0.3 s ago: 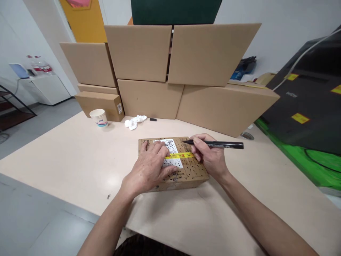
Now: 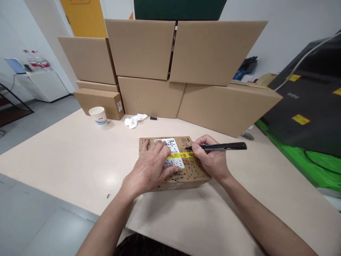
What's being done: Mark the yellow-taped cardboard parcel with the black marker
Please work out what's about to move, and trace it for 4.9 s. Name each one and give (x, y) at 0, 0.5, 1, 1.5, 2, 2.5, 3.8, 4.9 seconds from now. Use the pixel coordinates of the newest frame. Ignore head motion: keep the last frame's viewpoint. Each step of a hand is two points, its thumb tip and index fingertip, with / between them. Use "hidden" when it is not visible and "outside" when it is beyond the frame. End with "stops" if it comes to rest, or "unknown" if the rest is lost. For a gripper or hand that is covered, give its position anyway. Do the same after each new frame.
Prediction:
black marker: (216, 147) (212, 148) (214, 148) (215, 148) (216, 142) (216, 139) (201, 144) hidden
black smartphone with red case: (213, 166) (213, 166) (213, 166) (213, 166) (213, 166) (213, 166) (213, 166) (203, 152)
left hand: (177, 166)/(169, 160) (179, 167)/(169, 161) (176, 166)/(169, 160) (177, 166)/(169, 160) (178, 166)/(169, 160) (177, 167)/(169, 159) (176, 165)/(168, 158) (185, 172)/(180, 162)
right hand: (192, 144)/(196, 150) (191, 144)/(195, 152) (192, 141)/(196, 150) (194, 142)/(200, 151) (194, 137)/(198, 146) (195, 136)/(200, 144) (196, 142)/(193, 141) (196, 153)/(213, 140)

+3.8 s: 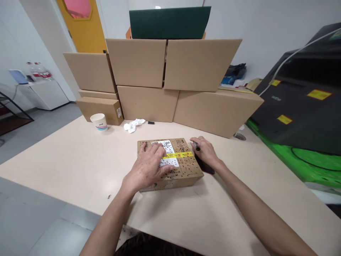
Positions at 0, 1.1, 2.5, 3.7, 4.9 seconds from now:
yellow-taped cardboard parcel: (170, 163) (169, 165) (168, 163) (186, 210) (186, 210)
black smartphone with red case: (205, 165) (197, 152) (206, 151) (192, 159) (206, 151)
left hand: (172, 165)/(165, 159) (180, 170)/(176, 162) (210, 192)/(193, 165) (198, 170)/(180, 149) (199, 186)/(179, 156)
right hand: (192, 144)/(189, 143) (193, 155)/(208, 142) (199, 144)/(204, 148) (194, 154)/(189, 141) (208, 148)/(209, 148)

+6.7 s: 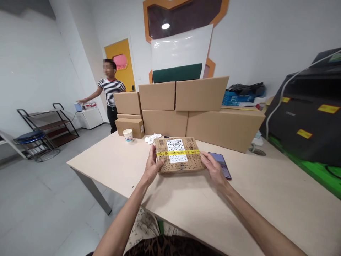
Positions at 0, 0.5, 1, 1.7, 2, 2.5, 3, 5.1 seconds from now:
yellow-taped cardboard parcel: (178, 155) (185, 162) (182, 159) (184, 158) (183, 159) (183, 158) (182, 147) (176, 151)
left hand: (165, 158)/(154, 142) (160, 155)/(160, 152) (155, 152)/(158, 148) (157, 152)/(154, 148) (161, 155)/(155, 150) (159, 154)/(154, 151) (157, 156)/(155, 144) (155, 152)/(154, 145)
right hand: (202, 155)/(197, 153) (212, 155)/(203, 154) (210, 159)/(203, 153) (210, 156)/(198, 155) (199, 154)/(197, 156) (200, 161)/(201, 163) (197, 147)/(191, 150) (199, 159)/(194, 154)

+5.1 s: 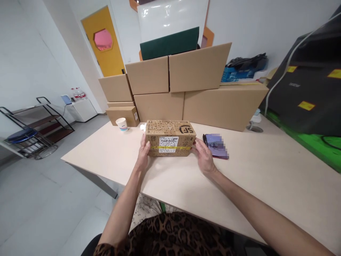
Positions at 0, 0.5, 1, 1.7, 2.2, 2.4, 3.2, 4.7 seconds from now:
yellow-taped cardboard parcel: (170, 138) (171, 131) (174, 142) (182, 138) (170, 142) (169, 146) (159, 144) (178, 140)
left hand: (150, 140)/(149, 133) (146, 126)/(147, 125) (151, 132)/(151, 126) (159, 136)/(162, 133) (148, 133)/(145, 127) (146, 132)/(144, 128) unknown
right hand: (196, 142)/(191, 138) (193, 143)/(189, 140) (200, 138)/(190, 137) (224, 129)/(213, 132) (195, 144)/(190, 136) (188, 155)/(185, 142) (180, 162)/(180, 144) unknown

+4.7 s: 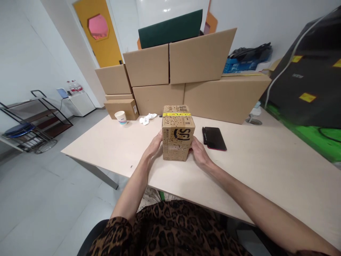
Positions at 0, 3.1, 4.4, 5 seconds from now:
yellow-taped cardboard parcel: (177, 132) (190, 139) (171, 143) (180, 135)
left hand: (166, 133)/(170, 130) (162, 129)/(164, 127) (149, 140)/(142, 132) (162, 131)/(158, 124)

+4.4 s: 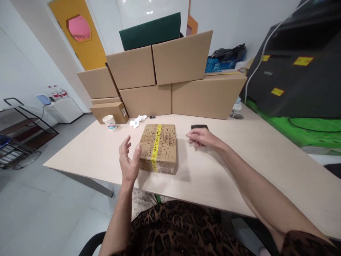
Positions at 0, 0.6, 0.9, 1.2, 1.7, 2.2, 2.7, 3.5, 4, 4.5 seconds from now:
yellow-taped cardboard parcel: (158, 147) (167, 137) (167, 134) (169, 137) (171, 139) (166, 143) stops
black marker: (192, 128) (194, 133) (194, 135) (195, 137) (209, 115) (183, 123) (180, 133) (177, 133) (181, 130) (180, 133)
left hand: (139, 145)/(132, 136) (152, 134)/(148, 127) (173, 152)/(164, 137) (170, 153)/(165, 140) (167, 155)/(163, 138) (169, 156)/(165, 139) stops
right hand: (186, 138)/(188, 141) (194, 136)/(193, 140) (194, 136)/(192, 140) (199, 135)/(194, 137) (210, 109)/(208, 116) (174, 129)/(176, 131) (166, 141)/(172, 146) (164, 142)/(171, 146) (167, 139)/(173, 144) (168, 142)/(174, 145)

